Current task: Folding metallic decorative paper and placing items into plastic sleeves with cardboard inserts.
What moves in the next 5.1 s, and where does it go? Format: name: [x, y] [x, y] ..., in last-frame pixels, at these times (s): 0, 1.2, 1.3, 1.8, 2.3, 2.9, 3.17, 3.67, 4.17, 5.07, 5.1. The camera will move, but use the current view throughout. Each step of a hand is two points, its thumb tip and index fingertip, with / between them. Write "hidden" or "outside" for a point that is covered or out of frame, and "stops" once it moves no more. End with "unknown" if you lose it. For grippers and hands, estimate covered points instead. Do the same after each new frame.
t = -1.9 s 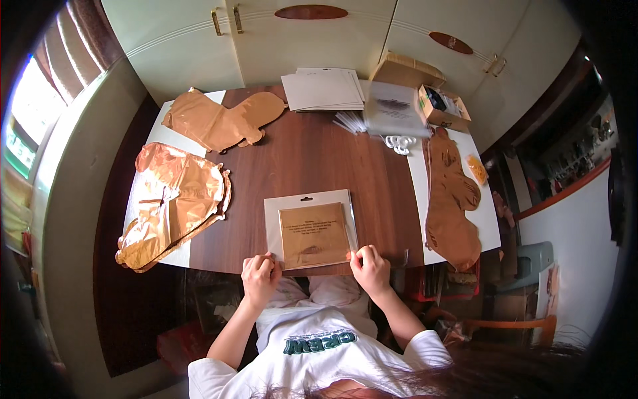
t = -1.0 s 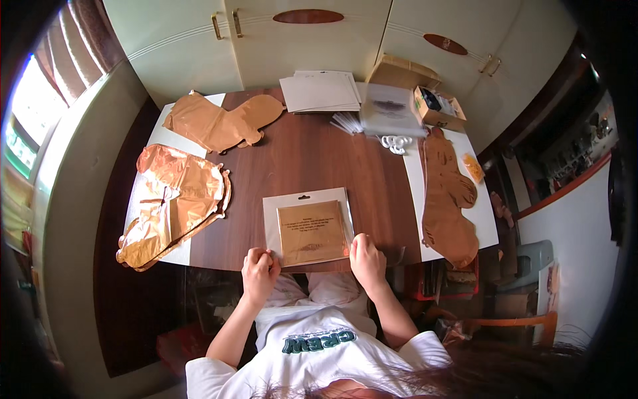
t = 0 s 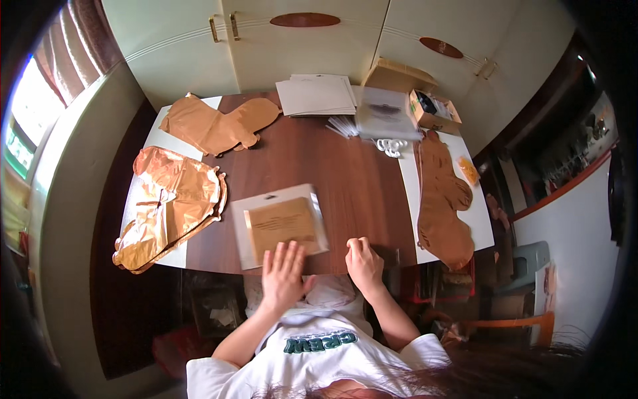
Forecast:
clear plastic sleeve with card and folded foil: [280, 226] [279, 227] [283, 229] [295, 252] [295, 254] [310, 249] [313, 263] [321, 275] [382, 304] [430, 280] [429, 278]
thin clear adhesive backing strip: [397, 258] [380, 249] [381, 249] [381, 253] [380, 253] hidden hidden hidden hidden hidden hidden
left hand: [313, 277]/[304, 249] [288, 278]/[268, 248] [279, 278]/[255, 251] [268, 290]/[257, 275] [256, 281]/[255, 272] [277, 259]/[277, 252] [281, 263]/[279, 255] [285, 267]/[287, 264] [342, 309]/[356, 292] [331, 308]/[340, 300] [329, 308]/[338, 300]
right hand: [350, 249]/[351, 246] [320, 260]/[315, 254] [323, 263]/[319, 257] [333, 282]/[330, 277] [342, 274]/[351, 251] [337, 255]/[340, 244] [338, 262]/[339, 255] [369, 272]/[357, 266] [416, 315]/[416, 314] [430, 283]/[436, 285] [429, 281]/[435, 284]

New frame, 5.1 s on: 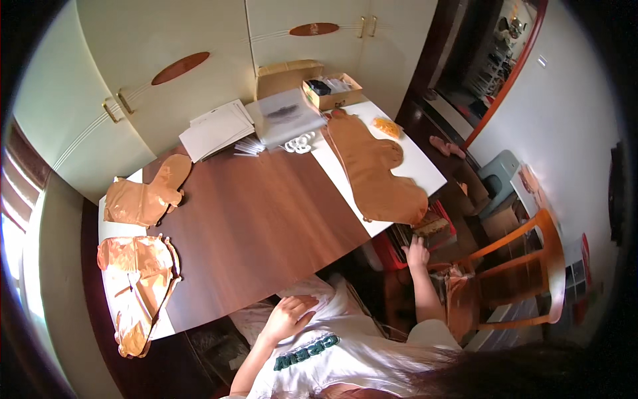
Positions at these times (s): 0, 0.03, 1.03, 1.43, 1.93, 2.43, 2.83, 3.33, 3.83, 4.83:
copper foil letter A balloon: [138, 286] [138, 286] [138, 286] [138, 286] [133, 288] [127, 292] [119, 286] [104, 304] [202, 291] [253, 239]
left hand: [312, 313]/[316, 302] [311, 314]/[314, 303] [235, 341]/[236, 341] [232, 366]/[232, 365] [217, 363]/[220, 364] [151, 291]/[142, 287] [99, 308]/[103, 313] [123, 279]/[122, 283] [226, 245]/[220, 234] [230, 209]/[226, 190]
right hand: [406, 245]/[412, 243] [403, 244]/[410, 243] [213, 343]/[223, 346] [177, 284]/[162, 274] [169, 273]/[171, 269] [157, 265]/[152, 265] [174, 269]/[170, 261] [170, 268]/[166, 254] [220, 247]/[215, 224] [324, 183]/[326, 164]

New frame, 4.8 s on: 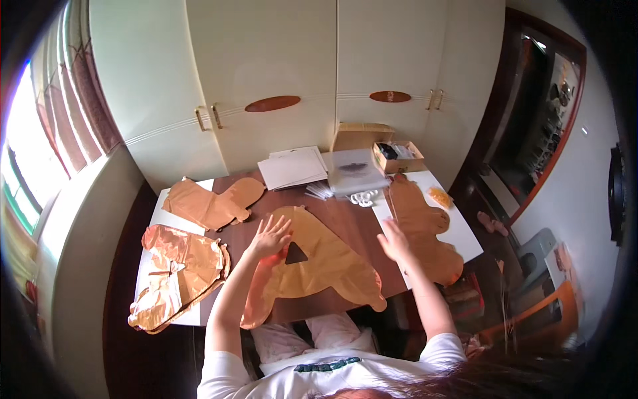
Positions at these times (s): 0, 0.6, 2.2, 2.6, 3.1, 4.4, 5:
copper foil letter A balloon: [311, 264] [250, 290] stops
copper foil letter B balloon: [423, 229] [420, 233] [313, 260] [307, 258] stops
left hand: [290, 239]/[290, 222] [314, 254]/[313, 228] [284, 240]/[272, 215] [288, 257]/[283, 237] [282, 256]/[282, 238] [221, 233]/[218, 223] [220, 233]/[215, 225]
right hand: [377, 237]/[383, 221] [414, 231]/[414, 232] [302, 280]/[304, 259] [330, 270]/[333, 254] [327, 271]/[328, 253] [222, 219]/[218, 213] [229, 218]/[230, 217]

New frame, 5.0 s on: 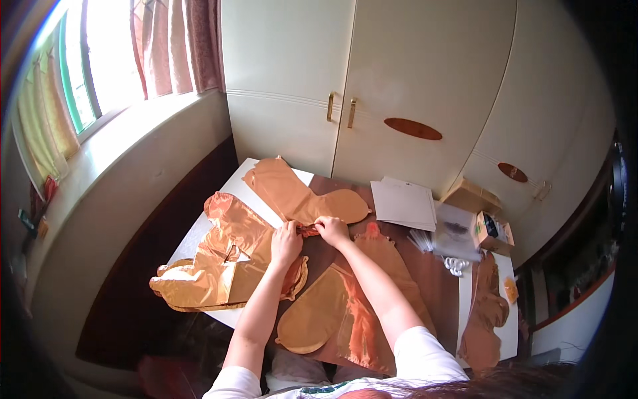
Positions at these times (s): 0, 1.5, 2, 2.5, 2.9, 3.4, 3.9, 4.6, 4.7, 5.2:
copper foil letter Y balloon: [302, 199] [302, 200] [304, 200] [305, 155] [365, 162] [372, 290] [367, 310] [374, 301] [374, 300] [376, 306]
left hand: [298, 236]/[296, 225] [301, 238]/[295, 219] [303, 239]/[302, 227] [305, 238]/[304, 229] [307, 237]/[304, 225] [345, 289]/[352, 289] [345, 301]/[344, 279] [354, 297]/[357, 271] [356, 298]/[361, 273] [358, 308]/[366, 285]
right hand: [314, 224]/[315, 223] [307, 226]/[310, 223] [312, 215]/[318, 213] [346, 151]/[349, 141] [417, 164]/[417, 159] [380, 343]/[379, 337] [387, 317]/[387, 304] [401, 293]/[400, 283] stops

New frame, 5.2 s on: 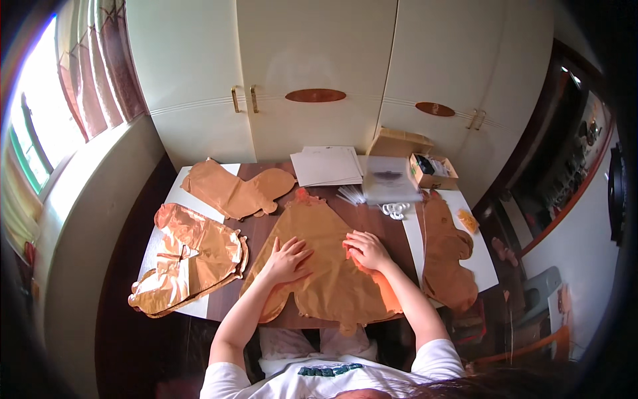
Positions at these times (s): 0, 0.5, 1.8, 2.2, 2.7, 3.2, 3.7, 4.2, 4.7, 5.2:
right hand: [351, 250]/[346, 242] [351, 250]/[346, 243] [342, 239]/[349, 227] [342, 239]/[350, 230] [337, 256]/[345, 247] [318, 266]/[326, 240] [326, 252]/[323, 239] [335, 256]/[330, 228] [337, 266]/[328, 226] [335, 264]/[327, 226]

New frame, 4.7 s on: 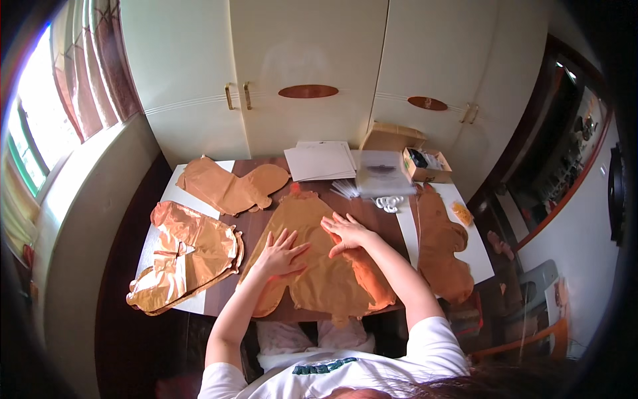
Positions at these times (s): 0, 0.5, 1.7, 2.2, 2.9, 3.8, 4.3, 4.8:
left hand: [304, 267]/[307, 243] [325, 255]/[328, 244] [327, 254]/[326, 225] [327, 257]/[326, 225] [329, 263]/[327, 225] unknown
right hand: [332, 259]/[323, 220] [330, 258]/[321, 220] [337, 299]/[335, 270] [377, 295]/[389, 280] [380, 297]/[394, 287] [349, 302]/[360, 292] [340, 304]/[342, 285] [330, 307]/[323, 292]

